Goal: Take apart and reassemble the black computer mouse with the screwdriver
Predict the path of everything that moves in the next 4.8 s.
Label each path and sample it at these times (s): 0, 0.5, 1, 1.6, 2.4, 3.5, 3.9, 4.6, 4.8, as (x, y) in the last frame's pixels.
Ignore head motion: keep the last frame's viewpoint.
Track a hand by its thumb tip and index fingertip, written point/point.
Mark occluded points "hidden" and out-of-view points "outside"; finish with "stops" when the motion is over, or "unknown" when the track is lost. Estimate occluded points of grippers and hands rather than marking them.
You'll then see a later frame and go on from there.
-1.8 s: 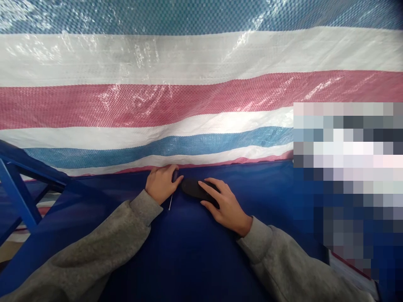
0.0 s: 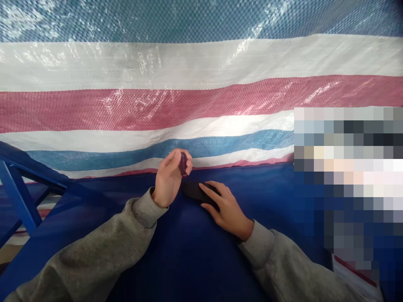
left hand: (182, 151)/(190, 161) (181, 152)/(190, 163) (184, 152)/(191, 162) (189, 154)/(190, 162) (191, 158)/(187, 160) (189, 160)/(185, 161) (190, 158)/(188, 161) (181, 152)/(189, 160) (185, 154)/(191, 161)

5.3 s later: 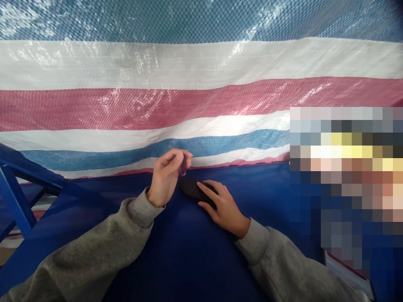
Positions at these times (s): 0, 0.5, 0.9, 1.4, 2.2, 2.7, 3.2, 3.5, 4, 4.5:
left hand: (182, 153)/(189, 158) (176, 149)/(187, 160) (186, 156)/(182, 159) (180, 152)/(187, 159) (187, 157)/(184, 159) (185, 155)/(185, 159) (188, 157)/(184, 158) (186, 156)/(186, 161) (190, 158)/(185, 159) (187, 156)/(186, 160)

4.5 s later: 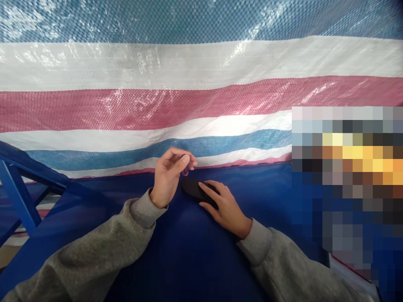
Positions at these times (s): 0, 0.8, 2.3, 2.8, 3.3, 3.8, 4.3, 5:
left hand: (188, 156)/(188, 160) (188, 156)/(185, 158) (192, 160)/(185, 160) (191, 159)/(186, 159) (190, 158)/(189, 161) (182, 151)/(190, 157) (185, 155)/(193, 158) (185, 154)/(193, 159)

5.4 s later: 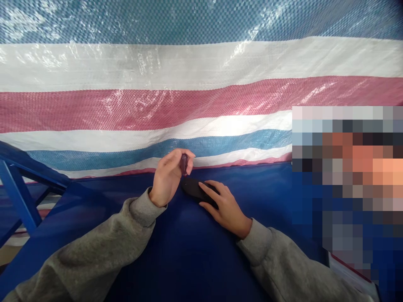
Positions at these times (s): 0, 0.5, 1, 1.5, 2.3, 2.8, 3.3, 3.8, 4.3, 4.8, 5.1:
small screwdriver with purple handle: (184, 170) (186, 170) (183, 170) (170, 173) (172, 194) hidden hidden hidden hidden hidden hidden
black mouse base: (200, 191) (200, 191) (200, 191) (200, 191) (199, 192) (198, 192) (198, 194) (197, 206) stops
left hand: (182, 152)/(193, 158) (184, 153)/(193, 158) (189, 155)/(190, 156) (177, 148)/(179, 151) (179, 183)/(186, 173) (195, 201)/(196, 183) (192, 191)/(193, 183) (197, 206)/(197, 185) stops

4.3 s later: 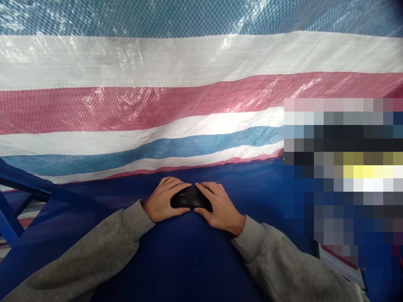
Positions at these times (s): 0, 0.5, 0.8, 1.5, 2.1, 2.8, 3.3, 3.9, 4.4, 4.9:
black mouse top shell: (191, 197) (191, 198) (191, 197) (192, 198) (192, 195) (190, 182) (191, 180) stops
orange and green mouse circuit board: hidden hidden hidden hidden hidden (195, 198) (195, 198) (195, 195) (192, 192) (190, 187)
left hand: (189, 209)/(191, 186) (188, 209)/(192, 186) (189, 209)/(193, 185) (189, 209)/(193, 186) (189, 209)/(192, 182) (181, 184)/(182, 172) (179, 181)/(181, 171) (178, 179)/(181, 171) (188, 197)/(190, 183) (187, 194)/(188, 181)
right hand: (195, 208)/(194, 185) (195, 209)/(196, 187) (195, 208)/(195, 187) (195, 208)/(194, 187) (197, 204)/(196, 184) (211, 189)/(202, 175) (205, 191)/(201, 177) (203, 197)/(201, 191) (200, 197)/(197, 187) (201, 193)/(198, 178)

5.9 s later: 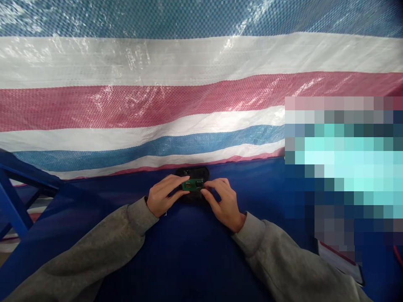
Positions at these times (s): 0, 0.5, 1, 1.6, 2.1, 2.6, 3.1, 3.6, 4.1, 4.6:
black mouse top shell: (192, 173) (192, 173) (192, 173) (192, 173) (192, 173) (192, 173) (192, 176) (192, 175) (192, 182) (193, 190)
orange and green mouse circuit board: (193, 185) (193, 186) (194, 189) (198, 183) (197, 193) (197, 194) (197, 194) (197, 195) (197, 195) hidden
left hand: (188, 192)/(191, 178) (186, 191)/(192, 179) (188, 192)/(190, 187) (190, 191)/(189, 178) (193, 204)/(191, 204) (193, 204)/(192, 204) (181, 184)/(185, 177) (182, 180)/(184, 180) (178, 184)/(182, 181) (183, 178)/(187, 179)
right hand: (204, 190)/(202, 185) (201, 193)/(200, 180) (200, 197)/(198, 182) (206, 189)/(203, 178) (204, 196)/(202, 191) (205, 195)/(202, 189) (204, 196)/(202, 189) (206, 194)/(202, 183) (207, 193)/(208, 173) (198, 200)/(202, 178)

